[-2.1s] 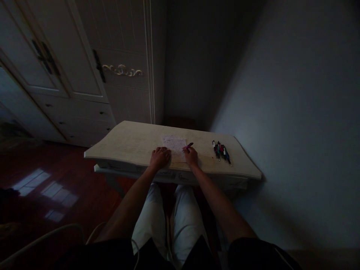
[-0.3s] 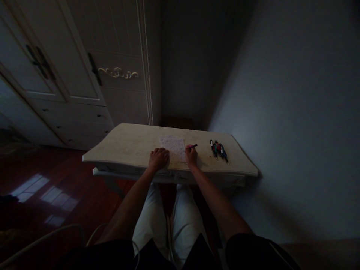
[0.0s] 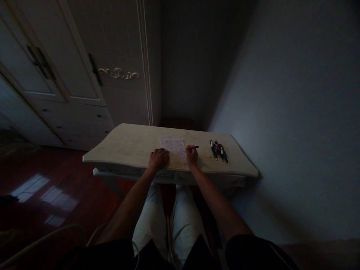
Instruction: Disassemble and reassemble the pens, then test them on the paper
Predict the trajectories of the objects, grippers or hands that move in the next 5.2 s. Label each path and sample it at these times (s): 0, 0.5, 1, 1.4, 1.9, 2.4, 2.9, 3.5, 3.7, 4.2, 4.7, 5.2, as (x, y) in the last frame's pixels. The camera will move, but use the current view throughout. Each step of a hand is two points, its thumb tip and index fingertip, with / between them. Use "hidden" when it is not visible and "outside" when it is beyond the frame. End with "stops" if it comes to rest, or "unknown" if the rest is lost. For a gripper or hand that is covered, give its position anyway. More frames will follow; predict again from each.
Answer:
purple pen: (193, 147) (193, 149) (193, 148) (193, 148) (192, 148) (192, 149) (191, 149) (191, 148) (190, 148) (184, 150) (189, 149) (195, 150)

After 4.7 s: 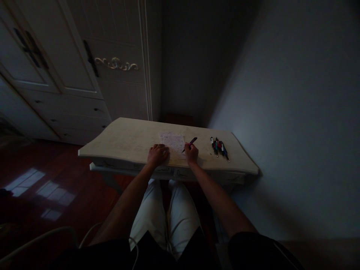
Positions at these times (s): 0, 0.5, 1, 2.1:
left hand: (168, 152)/(168, 149) (166, 153)/(168, 151) (180, 153)/(179, 146) (178, 154)/(180, 152)
right hand: (186, 143)/(185, 148) (192, 142)/(189, 143) (185, 149)/(189, 139) (189, 150)/(187, 145)

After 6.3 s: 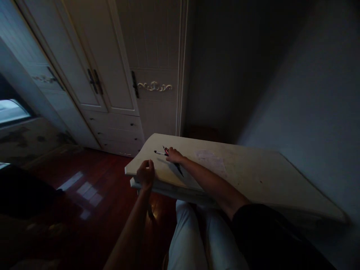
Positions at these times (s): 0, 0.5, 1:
bunch of assorted pens: (171, 157) (156, 156) (163, 158)
right hand: (167, 159)/(168, 152) (153, 159)/(161, 149) (172, 159)/(174, 154)

